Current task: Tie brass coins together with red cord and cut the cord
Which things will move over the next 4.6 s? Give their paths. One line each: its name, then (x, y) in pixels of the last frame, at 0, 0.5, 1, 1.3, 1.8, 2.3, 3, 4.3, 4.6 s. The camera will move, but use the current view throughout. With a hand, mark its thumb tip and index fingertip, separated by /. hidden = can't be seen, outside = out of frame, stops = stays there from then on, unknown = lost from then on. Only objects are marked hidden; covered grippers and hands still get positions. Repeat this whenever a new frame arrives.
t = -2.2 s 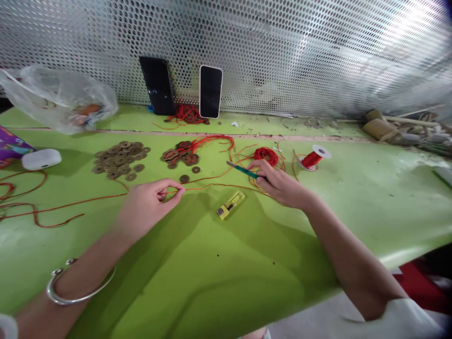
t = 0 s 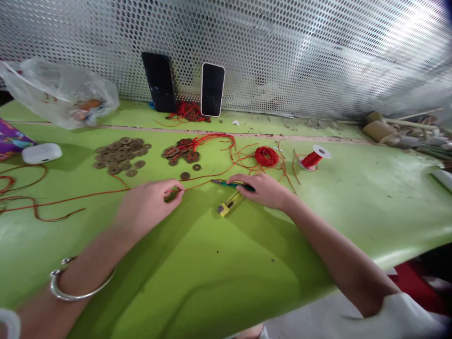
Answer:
green utility knife: (234, 185) (239, 175) (239, 174) (248, 164) (230, 163) stops
yellow lighter: (230, 203) (230, 203) (230, 203) (230, 203) (230, 203) (230, 203) (230, 202) (247, 182) (251, 179)
short length of red cord: (182, 190) (159, 185) (162, 182) (160, 183) (170, 181) (209, 173) (207, 175) (217, 192) (216, 189)
left hand: (180, 193)/(181, 193) (209, 179)/(208, 179) (207, 176)/(209, 180) (206, 178)/(208, 181) (217, 186)/(217, 189) (209, 169)/(208, 172) (202, 176)/(206, 176) (214, 194)/(215, 198) (214, 191)/(213, 195)
right hand: (240, 187)/(229, 183) (244, 180)/(234, 175) (245, 179)/(234, 173) (250, 172)/(243, 161) (249, 177)/(233, 168) (238, 197)/(234, 194) (232, 200)/(227, 192) (230, 189)/(231, 193) (234, 185)/(237, 191)

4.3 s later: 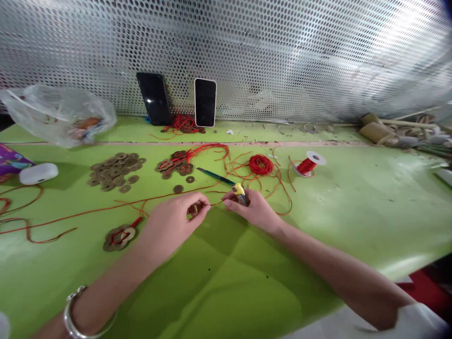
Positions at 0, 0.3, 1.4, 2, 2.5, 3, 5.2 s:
yellow lighter: (240, 193) (244, 191) (230, 193) stops
short length of red cord: (209, 205) (208, 202) (196, 189) stops
left hand: (206, 208)/(207, 211) (205, 205)/(206, 208) (197, 191)/(196, 193) (200, 194)/(200, 197) stops
right hand: (222, 202)/(224, 205) (226, 198)/(230, 203) (226, 186)/(227, 202) (226, 186)/(227, 203) (226, 186)/(227, 204) (226, 188)/(228, 204) (216, 198)/(222, 205)

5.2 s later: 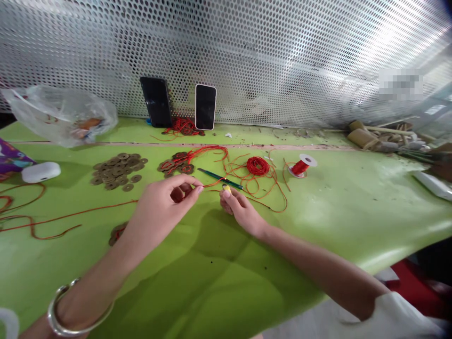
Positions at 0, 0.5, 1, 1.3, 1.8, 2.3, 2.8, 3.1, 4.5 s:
green utility knife: (220, 178) (220, 178) (220, 178) (220, 178) (220, 178) (220, 178) (220, 178) (222, 183) (227, 193)
yellow lighter: (228, 194) (240, 195) (246, 183) (244, 185) (244, 185) (242, 183) (238, 180) (251, 186) (252, 204)
short length of red cord: (202, 187) (193, 178) (187, 191) (189, 193) (190, 194) (189, 196) (190, 196) (189, 198) (192, 193)
left hand: (204, 190)/(202, 193) (193, 184)/(191, 186) (185, 195)/(184, 198) (187, 197)/(186, 199) (188, 197)/(187, 200) (188, 199)/(187, 201) (188, 200)/(187, 201) (187, 201)/(187, 202) (189, 198)/(192, 191)
right hand: (218, 195)/(223, 203) (233, 205)/(237, 203) (237, 189)/(246, 189) (236, 191)/(245, 191) (236, 193)/(244, 192) (236, 187)/(236, 183) (238, 183)/(236, 183) (244, 188)/(243, 186) (250, 205)/(241, 204)

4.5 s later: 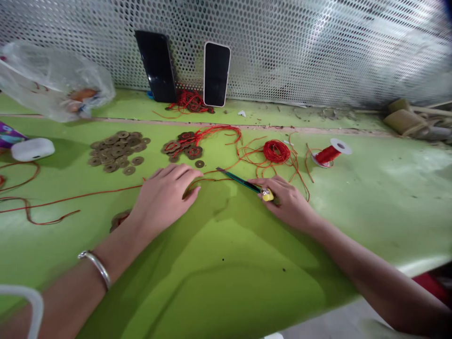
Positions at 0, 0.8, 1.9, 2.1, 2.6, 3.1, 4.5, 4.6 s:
green utility knife: (242, 182) (247, 187) (247, 194) (245, 195) (244, 196) (242, 196) (243, 197) (242, 193)
yellow lighter: (268, 195) (279, 205) (275, 204) (274, 207) (268, 213) (263, 209) (263, 199) (271, 192)
short length of red cord: (199, 179) (208, 180) (208, 181) (208, 181) (211, 180) (211, 180) (210, 179) (208, 179)
left hand: (196, 184)/(199, 177) (202, 187)/(213, 178) (203, 187)/(211, 181) (203, 187)/(211, 181) (203, 188)/(216, 180) (200, 186)/(216, 181) (201, 185)/(214, 175) (202, 183)/(211, 173)
right hand: (266, 196)/(255, 194) (271, 203)/(261, 200) (270, 207)/(265, 210) (268, 209)/(262, 211) (264, 208)/(252, 209) (266, 209)/(254, 210) (262, 209)/(259, 207) (261, 206)/(270, 205)

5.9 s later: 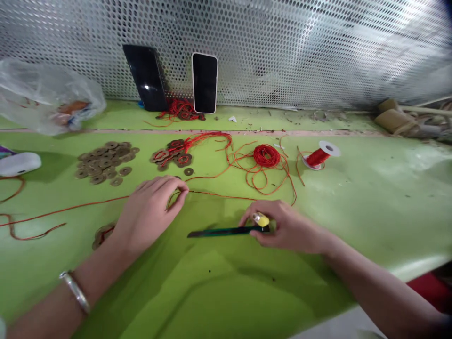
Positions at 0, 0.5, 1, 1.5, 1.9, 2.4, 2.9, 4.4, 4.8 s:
yellow lighter: (262, 221) (305, 182) (350, 147) (328, 150) (249, 196) (238, 208) stops
coil of red cord: (266, 156) (266, 156) (266, 156) (266, 156) (266, 156) (264, 156) (261, 155) (272, 158) (263, 167)
short length of red cord: (186, 191) (201, 207) (172, 179) (120, 159) hidden hidden hidden hidden hidden
left hand: (183, 192)/(185, 193) (194, 212)/(199, 210) (165, 187)/(171, 181) (112, 166)/(117, 158) unknown
right hand: (254, 231)/(248, 226) (275, 187)/(285, 193) (320, 146)/(330, 154) (310, 148)/(311, 156) (250, 204)/(248, 195) (262, 163)/(263, 156) (264, 166)/(261, 161) (269, 167)/(262, 155) (267, 169)/(256, 163)

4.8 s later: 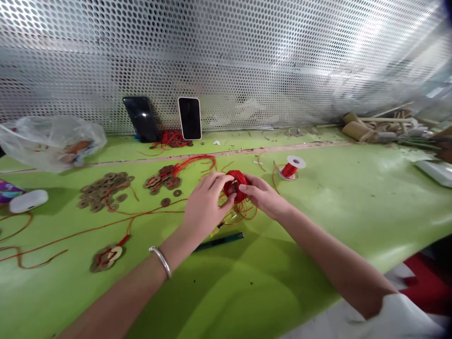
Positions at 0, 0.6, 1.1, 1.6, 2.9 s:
coil of red cord: (237, 186) (240, 180) (254, 166) (249, 173) (241, 185)
left hand: (231, 193)/(236, 181) (232, 195)/(231, 188) (220, 182)/(218, 180) (198, 165)/(193, 157) (189, 165)/(195, 163)
right hand: (238, 188)/(231, 182) (245, 181)/(240, 180) (258, 170)/(256, 171) (253, 173)/(259, 180) (246, 182)/(239, 184)

